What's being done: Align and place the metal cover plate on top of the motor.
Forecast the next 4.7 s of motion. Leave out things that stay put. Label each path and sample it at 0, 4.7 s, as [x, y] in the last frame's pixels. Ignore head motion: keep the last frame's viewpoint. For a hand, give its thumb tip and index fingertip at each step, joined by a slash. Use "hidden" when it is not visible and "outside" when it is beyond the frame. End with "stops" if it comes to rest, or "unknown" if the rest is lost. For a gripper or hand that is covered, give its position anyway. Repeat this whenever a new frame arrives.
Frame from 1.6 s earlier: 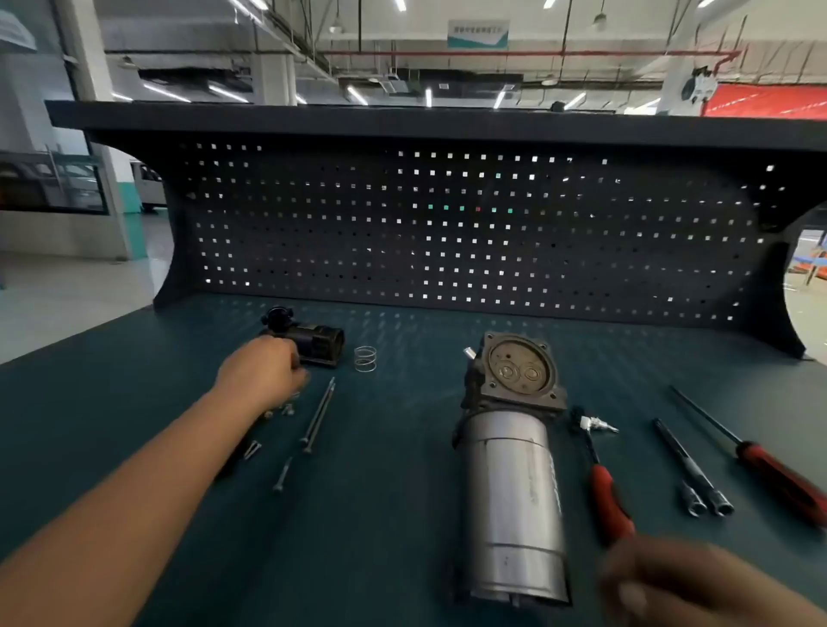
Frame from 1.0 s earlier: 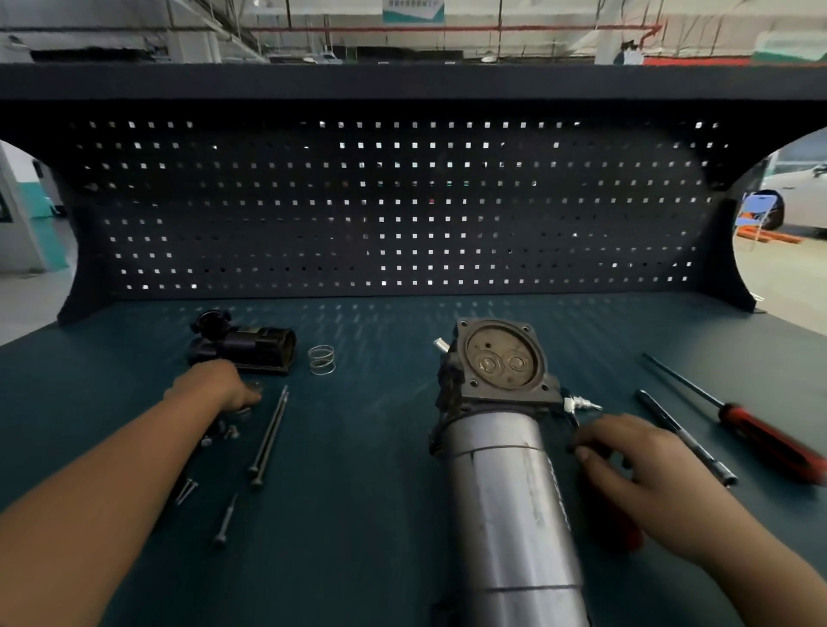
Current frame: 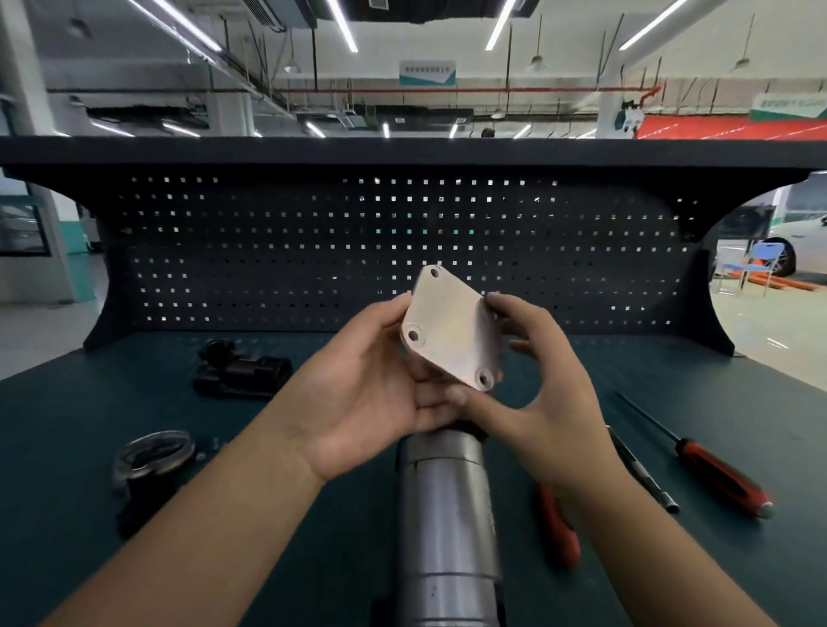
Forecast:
square metal cover plate: [451, 328] [448, 379]
left hand: [420, 295]/[480, 311] [432, 423]/[429, 340]
right hand: [443, 397]/[483, 294] [446, 402]/[436, 372]

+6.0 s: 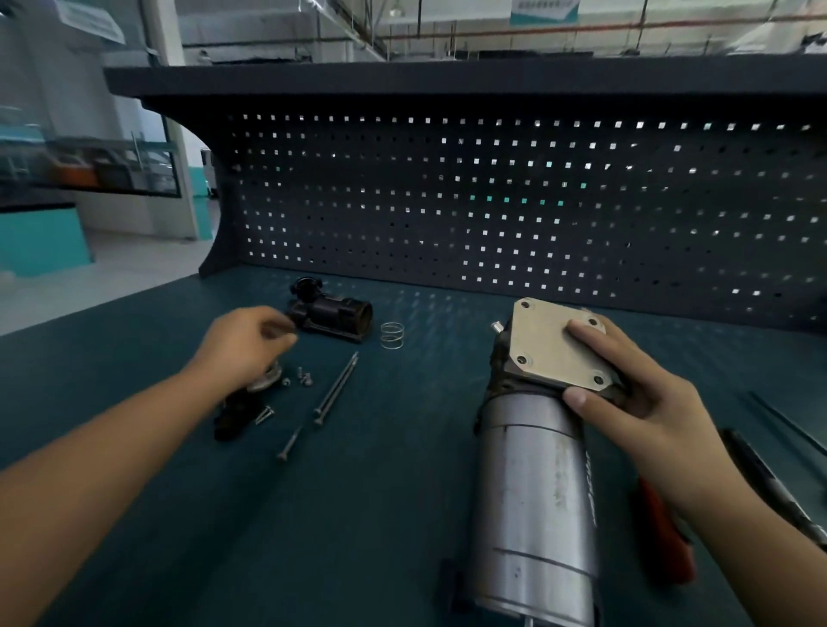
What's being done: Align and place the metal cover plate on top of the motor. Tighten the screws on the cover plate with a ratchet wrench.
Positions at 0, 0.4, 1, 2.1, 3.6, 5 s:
left hand: [297, 338]/[297, 331] [288, 378]/[295, 358] [325, 362]/[319, 354] [530, 347]/[538, 344] [554, 354]/[542, 348] [542, 357]/[547, 346]
right hand: [573, 407]/[567, 330] [574, 407]/[569, 328] [573, 401]/[574, 327] [564, 396]/[567, 328] [554, 394]/[568, 327] [682, 380]/[704, 416]

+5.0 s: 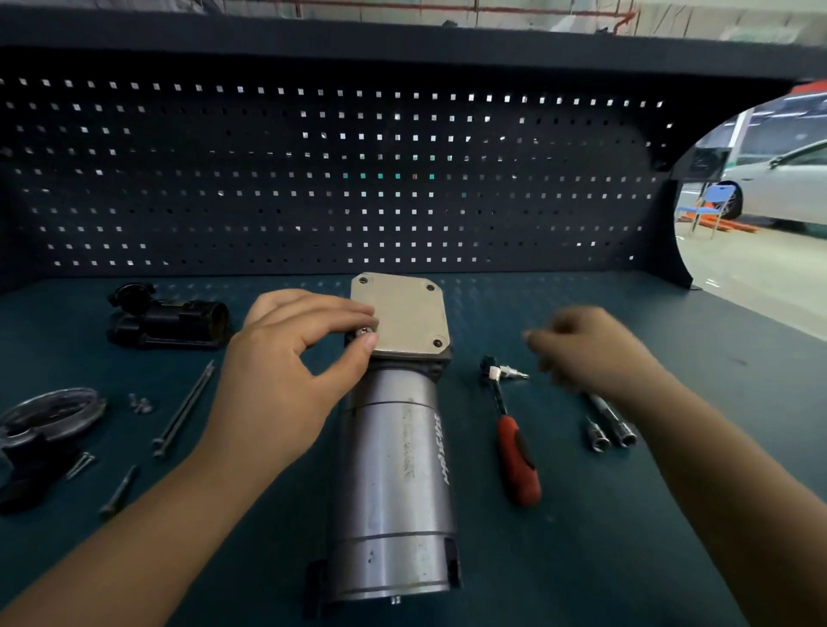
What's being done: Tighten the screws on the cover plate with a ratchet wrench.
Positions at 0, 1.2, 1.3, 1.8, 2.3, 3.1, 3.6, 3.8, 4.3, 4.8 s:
red-handled ratchet wrench: [509, 430] [554, 337] [545, 339] [535, 340] [474, 399] [590, 416] [650, 442] [696, 440] [711, 451] [734, 431]
chrome bit socket: [513, 374] [557, 204] [531, 201] [476, 219] [429, 272] [521, 307] [578, 309] [608, 305] [611, 304] hidden
left hand: [377, 333]/[384, 319] [373, 335]/[384, 322] [371, 337]/[384, 322] [374, 338]/[385, 321] [373, 336]/[385, 312] [371, 330]/[369, 269] [579, 313]/[583, 264] [609, 310]/[612, 296] [606, 312]/[604, 296] [549, 412]/[524, 397]
right hand: [517, 329]/[535, 356] [516, 352]/[523, 337] [506, 353]/[515, 334] [507, 362]/[506, 327] [433, 404]/[430, 365] [563, 318]/[520, 362] [606, 300]/[604, 379] [628, 297]/[638, 375] [636, 295]/[650, 374] [697, 286]/[698, 362]

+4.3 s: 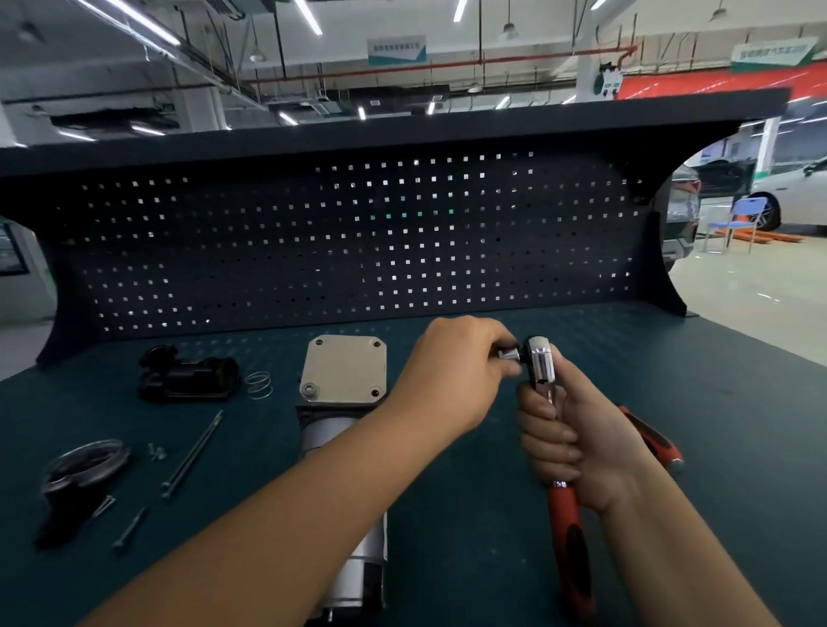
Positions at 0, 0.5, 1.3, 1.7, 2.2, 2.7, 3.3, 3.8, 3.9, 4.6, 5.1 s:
red-handled ratchet wrench: [560, 478] [589, 460] [592, 459] [591, 460] [570, 461] [542, 464] [517, 467] [505, 467] [501, 472] [466, 469] [425, 430]
chrome bit socket: [508, 353] hidden hidden hidden [502, 459] stops
chrome bit socket: [552, 471] [552, 471] [552, 471] [536, 417] [511, 333] [514, 341] [492, 348] [502, 344] [494, 347] [427, 344] [351, 328]
left hand: [518, 357]/[520, 343] [502, 448]/[480, 434] [527, 438]/[513, 433] [553, 424]/[547, 438] [500, 330]/[515, 330] [509, 343]/[532, 344] [493, 328]/[524, 370] [503, 322]/[504, 387] [496, 325]/[497, 392] [453, 338]/[478, 376] [375, 338]/[380, 318]
right hand: [544, 341]/[551, 412] [597, 331]/[597, 398] [605, 330]/[602, 395] [603, 330]/[598, 396] [586, 330]/[581, 397] [558, 334]/[548, 406] [538, 339]/[510, 410] [551, 339]/[499, 401] [538, 341]/[494, 406] [460, 392]/[451, 425] [397, 349]/[393, 400]

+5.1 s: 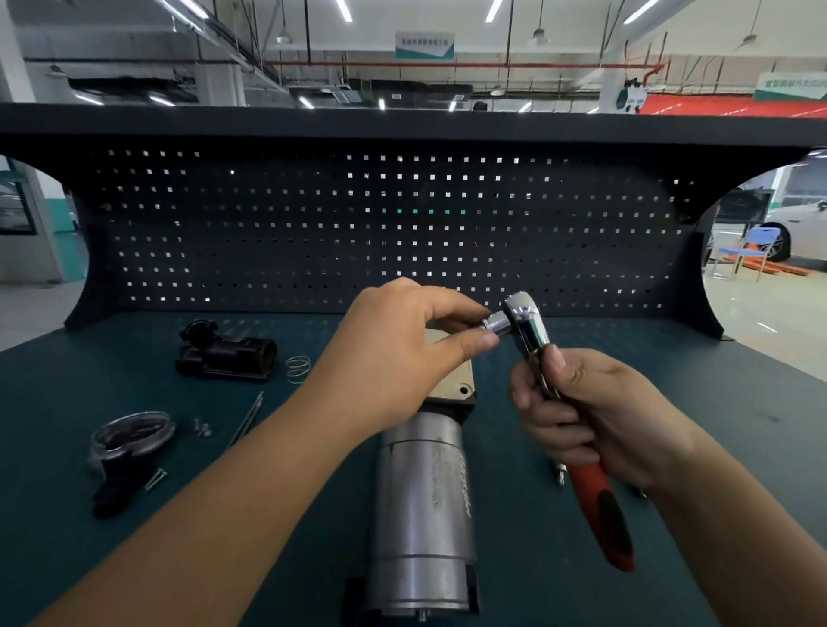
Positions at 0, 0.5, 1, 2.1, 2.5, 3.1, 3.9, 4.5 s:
red-handled ratchet wrench: [571, 437] [522, 375] [511, 344] [541, 382] [544, 388] [542, 416] [540, 435] [493, 283]
chrome bit socket: [495, 323] [418, 317] [382, 333] [415, 360] [409, 371] [406, 369] [403, 369] [416, 354]
left hand: [500, 335]/[506, 315] [439, 330]/[452, 275] [404, 307]/[421, 289] [415, 389]/[407, 372] [413, 385]/[409, 371] [419, 388]/[410, 359] [424, 369]/[418, 345] [415, 363]/[430, 361]
right hand: [549, 349]/[519, 402] [449, 326]/[463, 374] [485, 365]/[538, 377] [524, 405]/[581, 410] [524, 409]/[570, 410] [517, 434]/[571, 451] [497, 435]/[551, 460] [476, 295]/[484, 279]

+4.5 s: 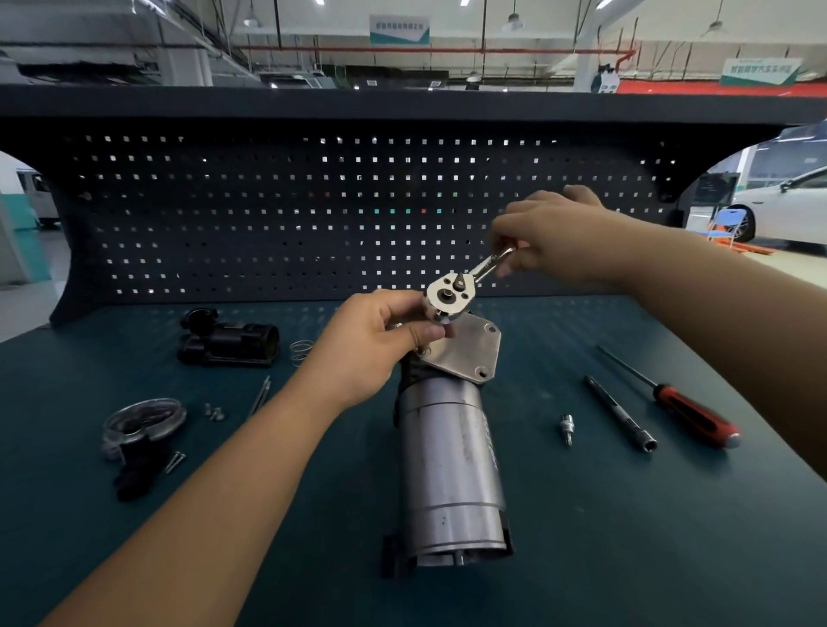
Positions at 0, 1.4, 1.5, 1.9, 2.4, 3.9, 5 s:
red-handled ratchet wrench: [504, 255] [555, 303] [553, 298] [562, 359] [550, 398] [567, 335] [567, 370]
right hand: [488, 266]/[494, 251] [573, 325]/[581, 319] [569, 321]/[576, 315] [572, 394]/[602, 399] [550, 436]/[590, 452] [566, 362]/[594, 359] [558, 393]/[594, 405]

